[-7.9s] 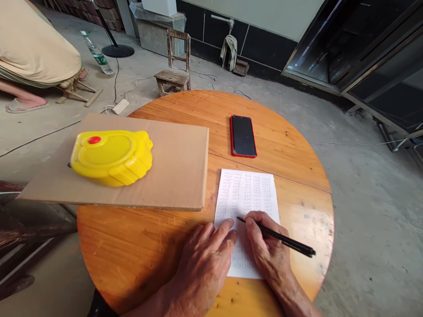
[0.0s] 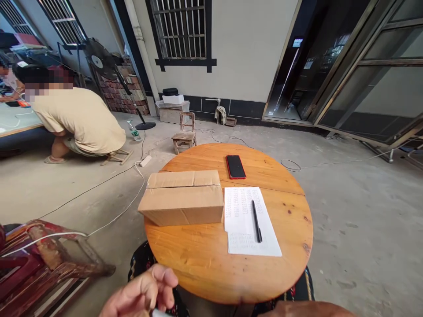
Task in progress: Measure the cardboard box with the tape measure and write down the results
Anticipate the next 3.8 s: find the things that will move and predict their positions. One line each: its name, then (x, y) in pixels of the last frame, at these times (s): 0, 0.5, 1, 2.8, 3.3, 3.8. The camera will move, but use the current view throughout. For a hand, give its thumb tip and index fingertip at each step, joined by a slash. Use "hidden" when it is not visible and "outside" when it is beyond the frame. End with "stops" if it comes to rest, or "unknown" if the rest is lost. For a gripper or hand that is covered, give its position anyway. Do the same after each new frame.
yellow tape measure: hidden (262, 193) (240, 182) hidden hidden (238, 220)
cardboard box: (183, 197) (206, 198) (206, 199) (201, 196) (199, 196) (197, 197)

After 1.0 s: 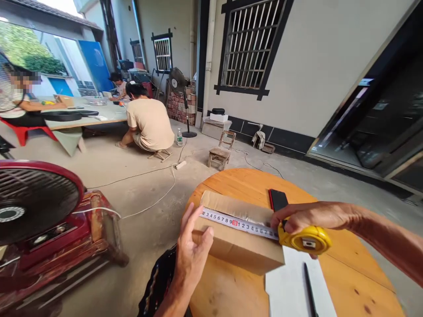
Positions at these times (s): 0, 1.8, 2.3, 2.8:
yellow tape measure: (305, 239) hidden hidden (311, 306)
left hand: (208, 227)/(202, 208) (214, 232)/(215, 215) (215, 232)/(215, 215) (201, 238)/(196, 219)

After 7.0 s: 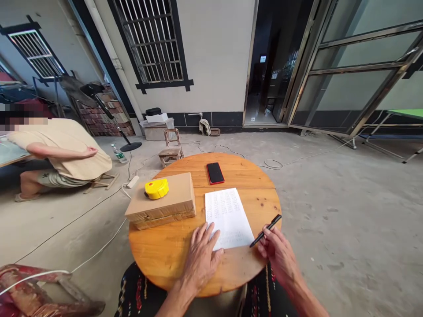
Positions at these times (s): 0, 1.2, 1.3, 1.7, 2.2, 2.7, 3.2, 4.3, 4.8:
black pen: (266, 231) (265, 226) (259, 219) (243, 208) (239, 207) stops
left hand: (217, 249)/(221, 233) (218, 250)/(222, 234) (218, 250)/(221, 233) (218, 244)/(223, 231) (221, 231)/(227, 227) (222, 231)/(228, 223) (222, 232)/(228, 226) (222, 231)/(227, 223) (221, 230)/(227, 221)
right hand: (265, 226)/(265, 232) (258, 218)/(254, 217) (250, 214)/(249, 214) (232, 206)/(233, 213) (227, 207)/(226, 212) (226, 209)/(225, 214) stops

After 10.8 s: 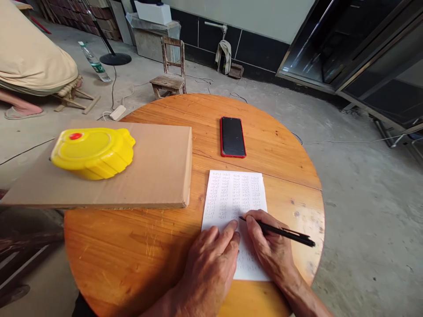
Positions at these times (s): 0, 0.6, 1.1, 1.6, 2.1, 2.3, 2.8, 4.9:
yellow tape measure: (93, 152) (93, 152) (93, 152) (93, 152) (93, 152) (93, 152) (207, 158) hidden
cardboard box: (110, 166) (110, 166) (110, 166) (110, 166) (110, 166) (110, 166) (116, 175) (56, 261)
black pen: (278, 231) (292, 236) (258, 228) (250, 228) stops
left hand: (230, 247)/(240, 234) (229, 248)/(240, 235) (224, 267)/(234, 250) (206, 282)/(221, 260) (183, 302)/(196, 289) (101, 313)/(119, 292) outside/(46, 158) unknown
right hand: (249, 217)/(243, 223) (257, 218)/(251, 222) (265, 215)/(248, 202) (275, 251)/(263, 232) (250, 244)/(241, 222) (119, 195)/(107, 148) (188, 144)/(191, 137) unknown

